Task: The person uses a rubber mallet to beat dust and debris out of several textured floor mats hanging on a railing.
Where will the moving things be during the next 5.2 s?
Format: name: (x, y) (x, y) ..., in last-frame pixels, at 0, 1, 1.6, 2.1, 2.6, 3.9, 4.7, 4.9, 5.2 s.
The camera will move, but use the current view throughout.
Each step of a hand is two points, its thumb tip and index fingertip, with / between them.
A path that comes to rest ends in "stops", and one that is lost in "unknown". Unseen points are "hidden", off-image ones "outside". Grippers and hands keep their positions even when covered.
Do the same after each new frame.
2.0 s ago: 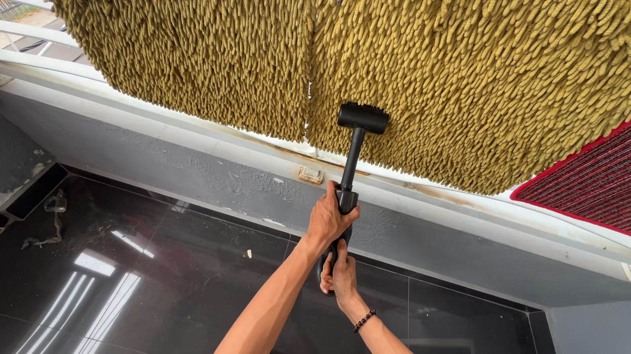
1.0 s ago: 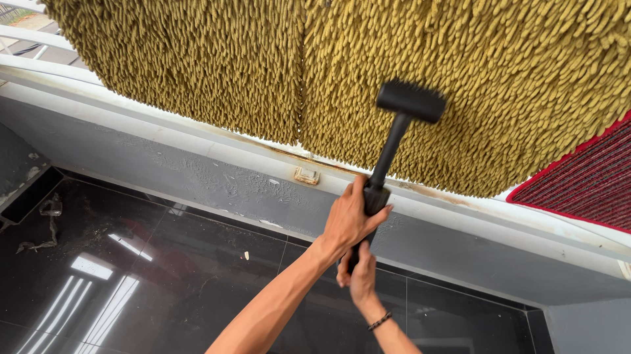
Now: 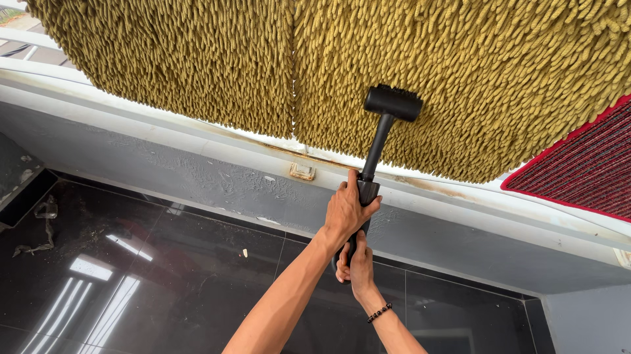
black handheld vacuum with brush head: (368, 178) (358, 195) (364, 216) (417, 162) (400, 177) (382, 200) (376, 223) (383, 224) (418, 195)
left hand: (381, 199)/(356, 177) (372, 216)/(348, 196) (378, 239)/(355, 213) (431, 188)/(405, 161) (413, 199)/(388, 177) (394, 222)/(371, 202) (391, 244)/(370, 222) (399, 246)/(376, 218) (434, 224)/(410, 191)
right hand: (363, 232)/(348, 262) (355, 246)/(342, 278) (356, 269)/(342, 296) (405, 224)/(382, 254) (393, 230)/(375, 261) (377, 250)/(365, 282) (369, 276)/(357, 304) (374, 279)/(360, 303) (406, 257)/(384, 279)

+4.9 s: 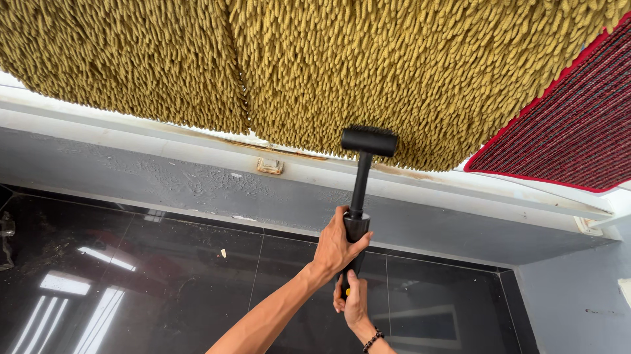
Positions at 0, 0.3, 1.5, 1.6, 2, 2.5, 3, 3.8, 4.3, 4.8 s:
black handheld vacuum with brush head: (356, 213) (386, 181) (390, 187) (387, 188) (383, 194) (377, 201) (377, 212) (444, 154) (427, 171) (413, 187)
left hand: (372, 234)/(348, 207) (403, 208)/(377, 177) (405, 207)/(381, 185) (403, 208)/(378, 185) (396, 215)/(374, 192) (390, 223)/(367, 201) (394, 234)/(369, 207) (460, 179)/(430, 152) (444, 194)/(416, 169) (428, 209)/(401, 188)
right hand: (352, 269)/(341, 294) (380, 244)/(360, 268) (387, 237)/(376, 269) (384, 238)/(373, 270) (377, 243)/(366, 276) (373, 250)/(363, 283) (370, 263)/(355, 290) (436, 217)/(412, 250) (421, 227)/(407, 262) (409, 238)/(398, 272)

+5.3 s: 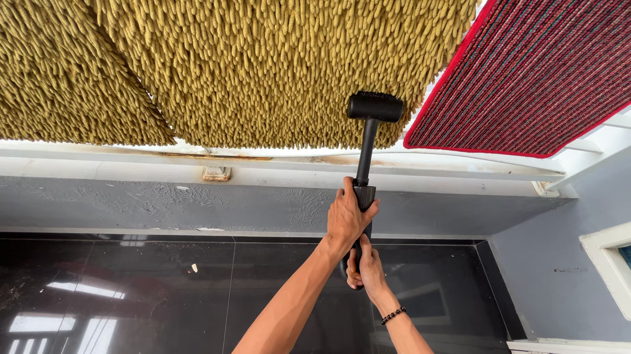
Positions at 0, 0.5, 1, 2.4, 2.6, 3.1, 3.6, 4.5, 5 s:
black handheld vacuum with brush head: (362, 183) (358, 192) (357, 203) (409, 139) (407, 146) (392, 163) (383, 175) (377, 190) (376, 194)
left hand: (380, 202)/(353, 186) (376, 211)/(350, 195) (373, 224)/(349, 208) (427, 164)/(397, 141) (424, 169)/(394, 148) (410, 185)/(382, 167) (400, 196)/(373, 179) (393, 211)/(367, 193) (393, 214)/(365, 196)
right hand: (365, 233)/(359, 269) (361, 241)/(357, 277) (360, 253)/(354, 287) (410, 203)/(398, 239) (406, 207)/(396, 244) (396, 219)/(384, 253) (388, 227)/(381, 261) (381, 239)/(375, 274) (380, 242)/(373, 278)

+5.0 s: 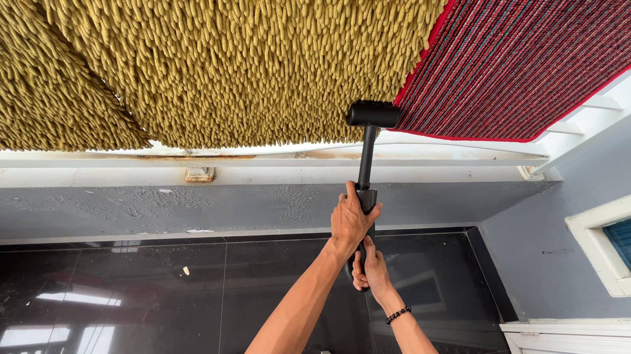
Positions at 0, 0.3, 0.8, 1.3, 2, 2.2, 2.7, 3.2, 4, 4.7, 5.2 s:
black handheld vacuum with brush head: (364, 187) (363, 189) (396, 188) (406, 116) (387, 85) (385, 96) (377, 116) (371, 127) (365, 141) (362, 148) (360, 157)
left hand: (382, 206)/(353, 190) (380, 209)/(353, 192) (407, 213)/(384, 184) (425, 154)/(390, 118) (415, 114)/(370, 85) (411, 125)/(370, 97) (401, 142)/(364, 119) (392, 151)/(358, 128) (386, 164)/(352, 141) (383, 170)/(350, 149) (379, 177)/(347, 158)
right hand: (369, 235)/(364, 271) (369, 238)/(363, 274) (388, 241)/(370, 270) (400, 197)/(380, 236) (396, 171)/(379, 215) (393, 176)/(377, 221) (384, 188)/(372, 229) (375, 194)/(367, 237) (368, 203)/(362, 245) (365, 208)/(359, 247) (361, 212)/(357, 253)

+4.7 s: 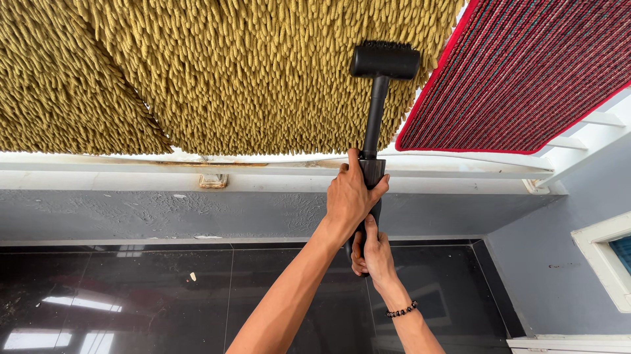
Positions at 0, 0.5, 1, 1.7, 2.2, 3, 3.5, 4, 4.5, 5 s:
black handheld vacuum with brush head: (369, 156) (366, 164) (364, 170) (370, 192) (346, 98) (341, 136) (339, 151) (338, 162) (337, 171) (333, 179)
left hand: (390, 177)/(357, 157) (385, 185)/(353, 165) (384, 191)/(353, 173) (383, 217)/(356, 187) (369, 128)/(332, 97) (361, 160)/(333, 134) (359, 174)/(331, 151) (357, 183)/(330, 160) (355, 191)/(330, 172) (350, 197)/(327, 180)
right hand: (372, 215)/(365, 254) (367, 219)/(363, 260) (366, 224)/(362, 264) (364, 252)/(344, 282) (352, 185)/(342, 229) (343, 203)/(335, 238) (341, 214)/(335, 248) (340, 220)/(336, 258) (340, 227)/(335, 264) (335, 232)/(332, 270)

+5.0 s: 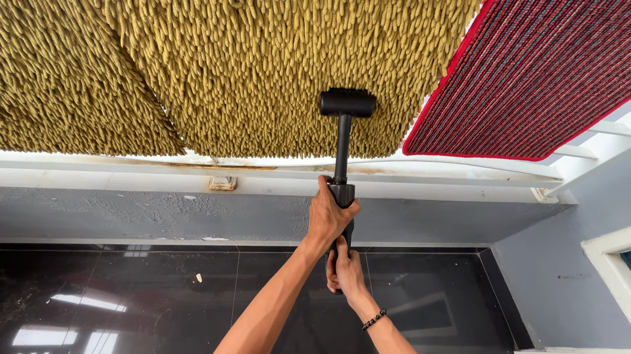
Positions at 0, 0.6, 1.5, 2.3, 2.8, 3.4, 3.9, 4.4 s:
black handheld vacuum with brush head: (340, 182) (339, 200) (325, 146) (322, 163) (322, 168) (320, 175) (318, 187) (319, 202)
left hand: (357, 200)/(334, 183) (356, 218)/(329, 195) (345, 164)/(314, 144) (341, 180)/(312, 162) (340, 185)/(312, 167) (340, 191)/(312, 177) (336, 205)/(310, 190) (337, 221)/(306, 195)
right hand: (342, 234)/(338, 271) (335, 256)/(324, 286) (328, 209)/(323, 246) (325, 221)/(321, 257) (324, 224)/(321, 260) (323, 229)/(321, 265) (320, 240)/(320, 275) (321, 259)/(315, 290)

